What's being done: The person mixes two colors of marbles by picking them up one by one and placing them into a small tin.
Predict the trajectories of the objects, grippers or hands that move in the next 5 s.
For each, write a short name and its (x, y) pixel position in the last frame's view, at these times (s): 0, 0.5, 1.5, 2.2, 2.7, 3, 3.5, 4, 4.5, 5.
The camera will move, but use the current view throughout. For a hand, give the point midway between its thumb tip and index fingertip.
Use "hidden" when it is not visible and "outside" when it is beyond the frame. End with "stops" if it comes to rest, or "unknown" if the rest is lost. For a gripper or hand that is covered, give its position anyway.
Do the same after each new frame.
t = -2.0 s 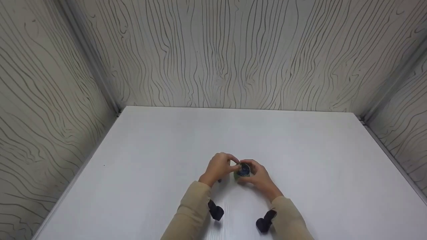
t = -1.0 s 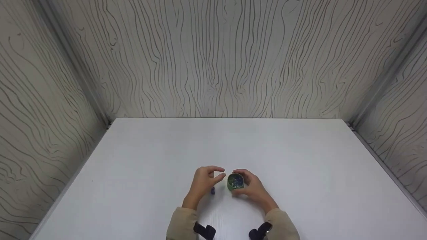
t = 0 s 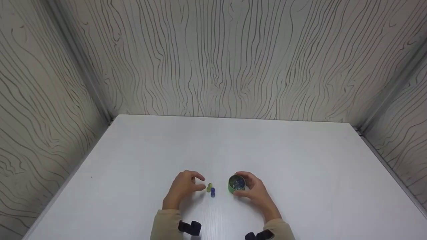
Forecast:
yellow-green marble: (209, 189) (209, 189) (209, 189) (208, 188) (207, 187) (206, 186) (207, 186) (210, 183) (216, 179) (221, 179)
left hand: (209, 189) (210, 191) (213, 196) (212, 195) (211, 194) (211, 194) (211, 192) (215, 189) (220, 186) (226, 185)

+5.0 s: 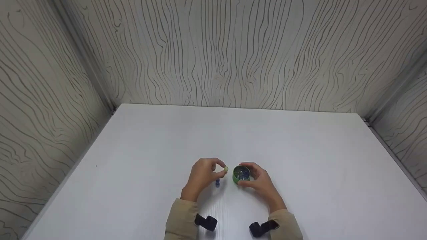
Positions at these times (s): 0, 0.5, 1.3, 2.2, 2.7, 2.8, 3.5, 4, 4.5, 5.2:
yellow-green marble: (225, 169) (235, 168) (237, 170) hidden hidden hidden hidden hidden hidden hidden
left hand: (230, 175) (238, 174) (242, 175) (241, 174) (240, 172) (239, 172) (232, 169) (228, 169) (222, 175) (221, 178)

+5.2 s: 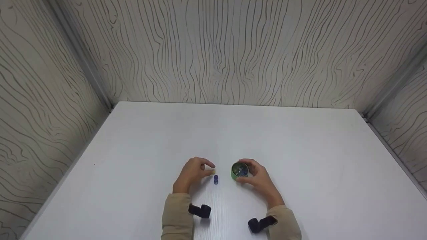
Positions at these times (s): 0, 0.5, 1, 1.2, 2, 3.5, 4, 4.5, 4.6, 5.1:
yellow-green marble: (214, 171) (214, 171) (214, 172) (214, 172) (214, 170) (219, 166) (225, 166) (229, 166) (229, 166) (233, 167)
left hand: (220, 175) (218, 176) (218, 177) (218, 177) (218, 175) (224, 172) (231, 172) (234, 172) (235, 172) (239, 173)

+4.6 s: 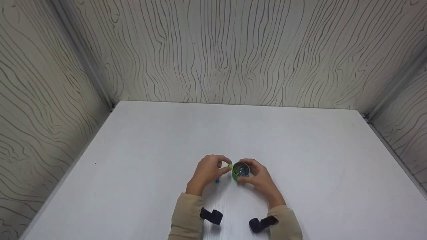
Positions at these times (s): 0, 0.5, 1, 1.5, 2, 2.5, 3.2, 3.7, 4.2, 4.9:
left hand: (236, 172) (240, 173) (242, 173) (243, 173) (243, 173) (242, 172) (237, 169) (234, 168) (230, 169) (226, 176)

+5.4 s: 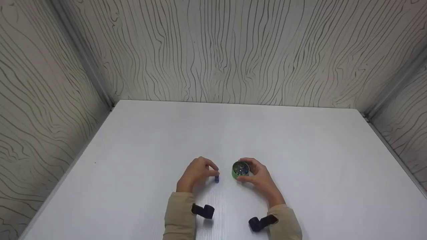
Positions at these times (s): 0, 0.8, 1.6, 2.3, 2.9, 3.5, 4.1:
dark blue marble: (217, 177) (217, 175) (217, 174) (218, 171) (218, 170) (220, 169) (222, 167)

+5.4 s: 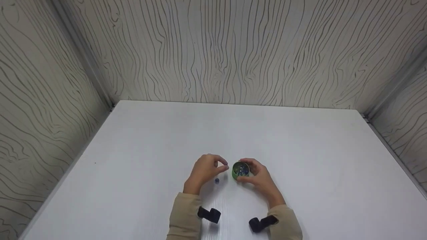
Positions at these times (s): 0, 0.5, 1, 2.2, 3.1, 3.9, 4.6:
left hand: (233, 172) (237, 173) (239, 173) (244, 173) (243, 173) (240, 173) (235, 174)

